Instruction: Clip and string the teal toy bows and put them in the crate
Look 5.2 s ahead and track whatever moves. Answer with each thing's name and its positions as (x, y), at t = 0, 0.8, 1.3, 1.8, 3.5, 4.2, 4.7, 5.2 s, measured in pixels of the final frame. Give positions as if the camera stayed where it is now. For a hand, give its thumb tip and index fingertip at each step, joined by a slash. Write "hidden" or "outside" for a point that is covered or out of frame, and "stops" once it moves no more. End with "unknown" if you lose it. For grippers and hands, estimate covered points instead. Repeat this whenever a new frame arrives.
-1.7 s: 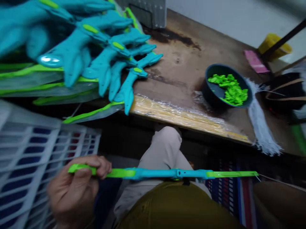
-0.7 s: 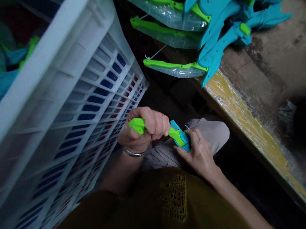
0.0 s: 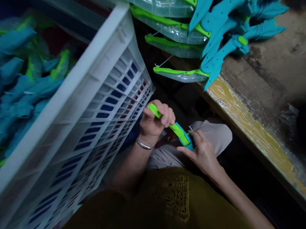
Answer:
teal and green toy bow: (188, 144) (179, 184) (145, 159) (146, 156) (188, 198) (189, 188) (177, 174) (189, 173)
white bowstring: (191, 128) (161, 161) (153, 161) (153, 158) (179, 179) (247, 191) (240, 180) (252, 183)
left hand: (144, 108)/(159, 118) (127, 186)/(157, 157) (130, 178)/(154, 152) (134, 173)/(152, 149) (165, 144)/(169, 145) (168, 144)/(174, 146) (168, 132)/(171, 142) (173, 132)/(172, 138)
right hand: (181, 143)/(187, 133) (179, 153)/(163, 161) (168, 160)/(155, 149) (165, 161)/(155, 147) unknown

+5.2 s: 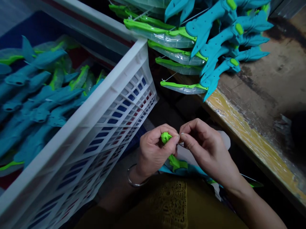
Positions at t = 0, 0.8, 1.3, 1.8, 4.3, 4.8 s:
teal and green toy bow: (191, 171) (180, 169) (182, 171) (188, 182) hidden hidden
white bowstring: (243, 176) (228, 169) (234, 173) (204, 162) hidden hidden
right hand: (180, 135)/(184, 141) (184, 142)/(181, 145) (178, 145)/(177, 142) (198, 154)/(196, 157) (264, 163)/(252, 160) outside

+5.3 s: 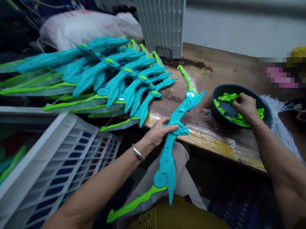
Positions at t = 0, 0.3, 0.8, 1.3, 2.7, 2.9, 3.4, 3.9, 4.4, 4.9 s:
teal and green toy bow: (173, 127) (168, 134) (162, 135) (162, 133) (152, 112) (152, 112) (149, 129) (153, 140) (155, 141) (151, 144)
small green plastic clip: hidden (205, 118) (166, 135) (166, 131) (146, 111) (147, 110) hidden hidden hidden hidden
left hand: (182, 126)/(176, 122) (174, 134)/(169, 128) (167, 135)/(164, 128) (166, 132)/(165, 128) (154, 108)/(158, 109) (155, 113)/(162, 111) (152, 130)/(156, 130) (155, 137)/(160, 140) (158, 137)/(162, 142) (153, 144)/(160, 144)

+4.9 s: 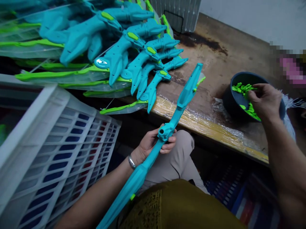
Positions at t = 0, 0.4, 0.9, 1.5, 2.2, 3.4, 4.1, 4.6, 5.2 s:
teal and green toy bow: (165, 132) (165, 131) (171, 133) (171, 135) (172, 136) (175, 145) (176, 150) (174, 160) (178, 169)
small green plastic clip: hidden (246, 103) (205, 128) (177, 142) (178, 143) (174, 141) (178, 155) (175, 164) (177, 173)
left hand: (168, 133)/(175, 133) (167, 133)/(174, 132) (173, 134)/(180, 135) (172, 131)/(176, 139) (173, 132)/(177, 140) (178, 137)/(181, 141) (182, 149)/(179, 139) (179, 158)/(175, 150) (182, 163)/(183, 157)
right hand: (249, 94)/(250, 88) (244, 99)/(243, 100) (211, 121)/(208, 123) (181, 148)/(178, 146) (184, 151)/(179, 147) (178, 149)/(175, 147) (272, 139)/(267, 138) (277, 139)/(279, 140) (274, 138)/(277, 139)

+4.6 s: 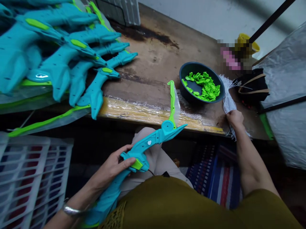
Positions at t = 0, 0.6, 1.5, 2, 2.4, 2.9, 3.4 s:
teal and green toy bow: (135, 160) (136, 168) (145, 171) (141, 180) (134, 179) (129, 172) (129, 172)
small green plastic clip: (137, 164) (134, 172) (144, 173) (140, 186) (133, 185) (134, 178) (133, 178)
white bowstring: hidden hidden hidden (152, 149) (159, 150) (195, 122) (187, 113)
left hand: (137, 156)/(137, 149) (136, 160)/(144, 154) (147, 161)/(152, 160) (145, 174)/(146, 173) (137, 172)/(140, 172) (138, 168)/(131, 171) (137, 169)/(130, 172)

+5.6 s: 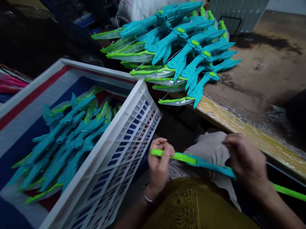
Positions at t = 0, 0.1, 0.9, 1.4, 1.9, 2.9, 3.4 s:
teal and green toy bow: (229, 172) (228, 175) (196, 172) (200, 173) (208, 173) (201, 174) (199, 171)
white bowstring: (224, 143) (247, 183) (158, 174) (156, 173) (218, 173) (231, 159) (226, 154)
left hand: (168, 145)/(166, 144) (174, 155)/(170, 149) (167, 171)/(167, 151) (171, 169)/(168, 151) (180, 165)/(166, 140) (171, 145)/(176, 146) (169, 142)/(173, 149)
right hand: (230, 144)/(226, 147) (200, 155)/(191, 159) (166, 172)/(159, 178) (163, 175)/(158, 180) (167, 167)/(153, 160) (173, 143)/(177, 143) (172, 141)/(177, 146)

